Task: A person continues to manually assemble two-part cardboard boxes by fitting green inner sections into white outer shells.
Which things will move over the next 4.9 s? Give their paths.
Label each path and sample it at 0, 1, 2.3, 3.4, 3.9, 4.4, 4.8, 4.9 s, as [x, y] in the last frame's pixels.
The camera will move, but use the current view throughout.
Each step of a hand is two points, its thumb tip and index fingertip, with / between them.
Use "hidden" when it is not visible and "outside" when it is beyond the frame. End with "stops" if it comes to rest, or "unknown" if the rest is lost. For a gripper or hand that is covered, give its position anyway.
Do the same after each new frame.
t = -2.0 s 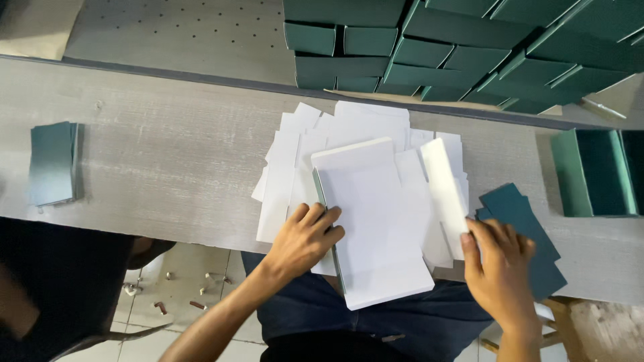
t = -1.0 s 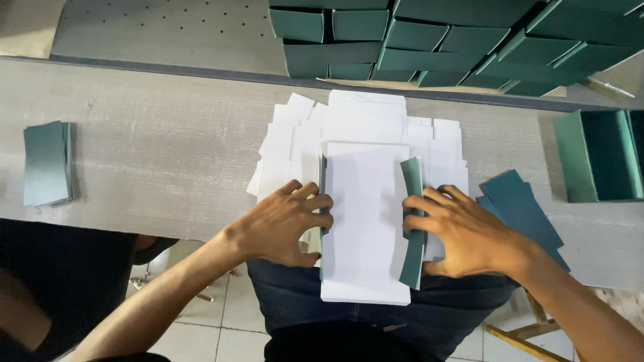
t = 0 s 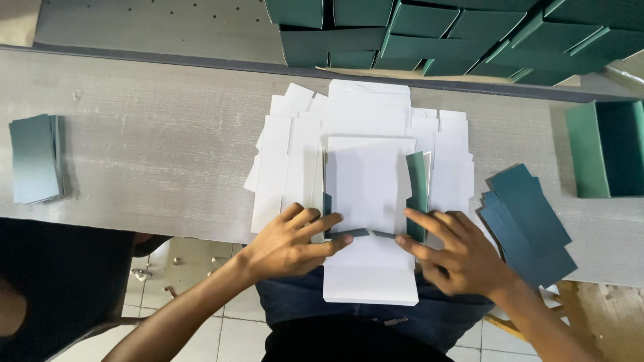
green and white cardboard box: [370, 213] [376, 193] [378, 200] [370, 199] stops
left hand: [328, 244]/[346, 239] [340, 217]/[336, 189] [348, 226]/[360, 225] [339, 247]/[364, 237] [384, 278]/[369, 229] [378, 265]/[368, 234] [371, 264]/[364, 246] [373, 264]/[365, 247]
right hand: [422, 259]/[399, 242] [413, 227]/[417, 222] [364, 268]/[373, 243] [400, 248]/[394, 233] [384, 250]/[391, 233] [388, 247]/[394, 229] stops

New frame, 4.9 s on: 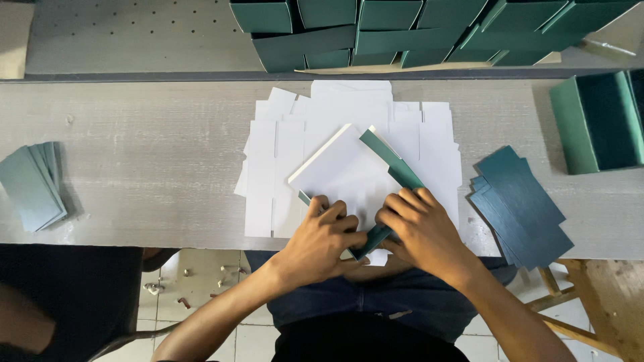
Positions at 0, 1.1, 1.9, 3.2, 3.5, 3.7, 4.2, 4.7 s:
green and white cardboard box: [358, 194] [374, 206] [384, 212] [356, 217] [357, 224] [356, 223] [360, 229] [367, 220]
left hand: [366, 260]/[356, 245] [330, 246]/[345, 239] [359, 261]/[348, 250] [343, 257]/[339, 211] [326, 235]/[328, 225] [326, 229]/[325, 230] [325, 298]/[337, 235] [331, 241]/[335, 238]
right hand: [379, 243]/[385, 223] [361, 267]/[358, 250] [382, 267]/[384, 266] [407, 247]/[397, 215] [383, 209]/[393, 207] [390, 222]/[391, 215] [416, 246]/[386, 226] [417, 242]/[397, 223]

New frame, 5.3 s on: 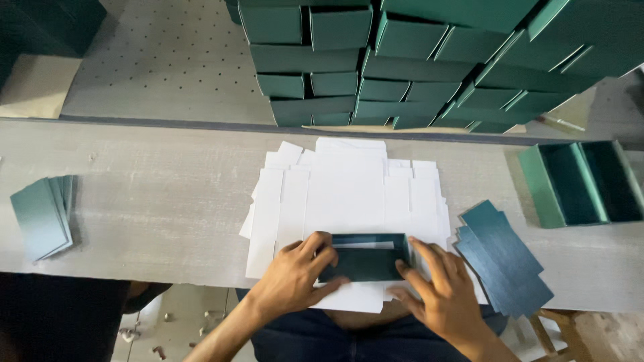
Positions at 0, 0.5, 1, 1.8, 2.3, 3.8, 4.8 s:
green and white cardboard box: [364, 258] [361, 255] [368, 246] [366, 250] [366, 250] [363, 240] [351, 249]
left hand: [347, 284]/[332, 261] [352, 282]/[347, 240] [336, 278]/[341, 268] [339, 263]/[348, 265] [339, 292]/[352, 263] [344, 269]/[327, 258] [333, 266]/[343, 262]
right hand: [391, 284]/[400, 264] [388, 283]/[402, 251] [434, 287]/[413, 267] [403, 259]/[388, 260] [421, 268]/[385, 260] [401, 260]/[406, 258] [358, 307]/[375, 291]

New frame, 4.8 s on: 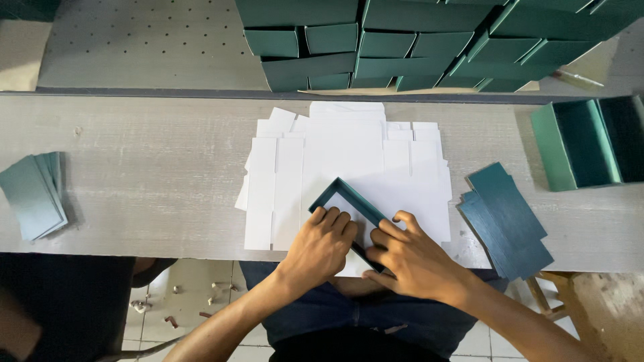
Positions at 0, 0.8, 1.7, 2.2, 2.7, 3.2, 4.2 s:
green and white cardboard box: [354, 219] [358, 224] [379, 220] [382, 221] [396, 229] [391, 239] [389, 244]
green insert card: [506, 205] [506, 205] [506, 205] [506, 205] [507, 217] [459, 251] [390, 242]
left hand: [336, 236]/[346, 233] [341, 253]/[345, 246] [376, 266]/[361, 239] [367, 265]/[348, 257] [366, 256]/[368, 213] [366, 266]/[367, 212] [362, 252]/[357, 227]
right hand: [362, 276]/[379, 260] [394, 274]/[366, 256] [378, 253]/[386, 240] [384, 251]/[384, 236] [509, 247]/[524, 226] [487, 284]/[489, 263] [418, 255]/[424, 233]

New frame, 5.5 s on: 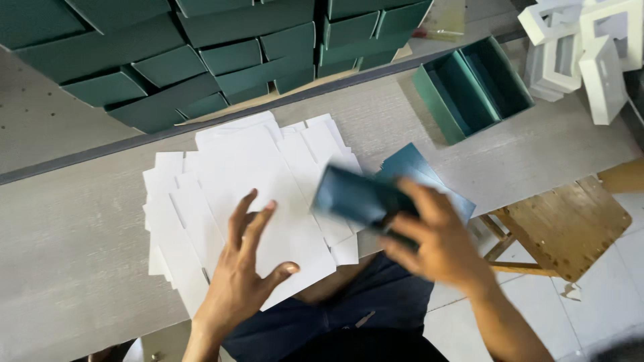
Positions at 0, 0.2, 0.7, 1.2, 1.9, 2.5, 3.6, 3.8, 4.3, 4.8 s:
green and white cardboard box: [367, 203] [420, 124] [432, 111] stops
green insert card: [367, 206] [420, 129] hidden hidden hidden hidden hidden hidden hidden hidden
flat white and green box blank: [257, 213] [257, 213] [260, 222] [261, 221] [276, 213] [273, 207] [271, 212] [271, 214] [267, 214] [257, 241]
left hand: [297, 265]/[278, 206] [312, 271]/[300, 220] [284, 306]/[286, 265] [288, 331]/[282, 310] [248, 251]/[230, 242] [252, 296]/[250, 282] [265, 250]/[265, 238] [265, 257]/[267, 239] [253, 278]/[262, 248] [159, 275]/[179, 274]
right hand: [380, 238]/[390, 218] [408, 158]/[428, 160] [387, 176]/[404, 150] [356, 250]/[300, 242] [305, 229]/[311, 200] [336, 266]/[323, 257] [290, 254]/[277, 227] [294, 254]/[280, 232] [337, 248]/[306, 234] [362, 249]/[327, 249]

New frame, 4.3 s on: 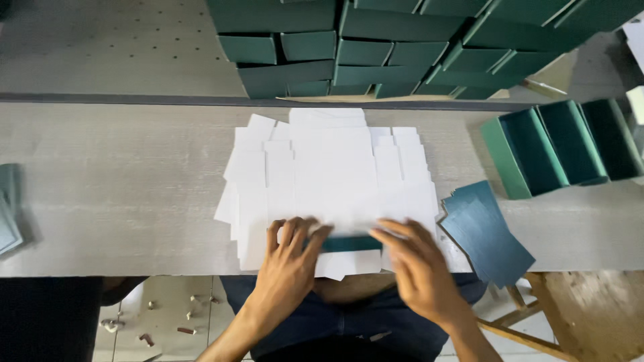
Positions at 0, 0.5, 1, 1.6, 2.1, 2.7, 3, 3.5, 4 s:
flat white and green box blank: [335, 201] [326, 224] [335, 217] [325, 201] [325, 195] [318, 200] [317, 200] [311, 208] [353, 236]
left hand: [309, 255]/[328, 229] [248, 222]/[271, 226] [224, 214]/[253, 177] [305, 249]/[302, 211] [303, 231]/[303, 206] [320, 253]/[319, 234] [315, 257]/[318, 236] [291, 274]/[304, 265] [210, 274]/[248, 253]
right hand: [400, 252]/[376, 230] [425, 261]/[397, 249] [411, 291]/[379, 277] [347, 237]/[362, 207] [338, 247]/[340, 196] [342, 253]/[332, 230] [347, 257]/[331, 240] [409, 268]/[373, 234] [411, 272]/[408, 247]

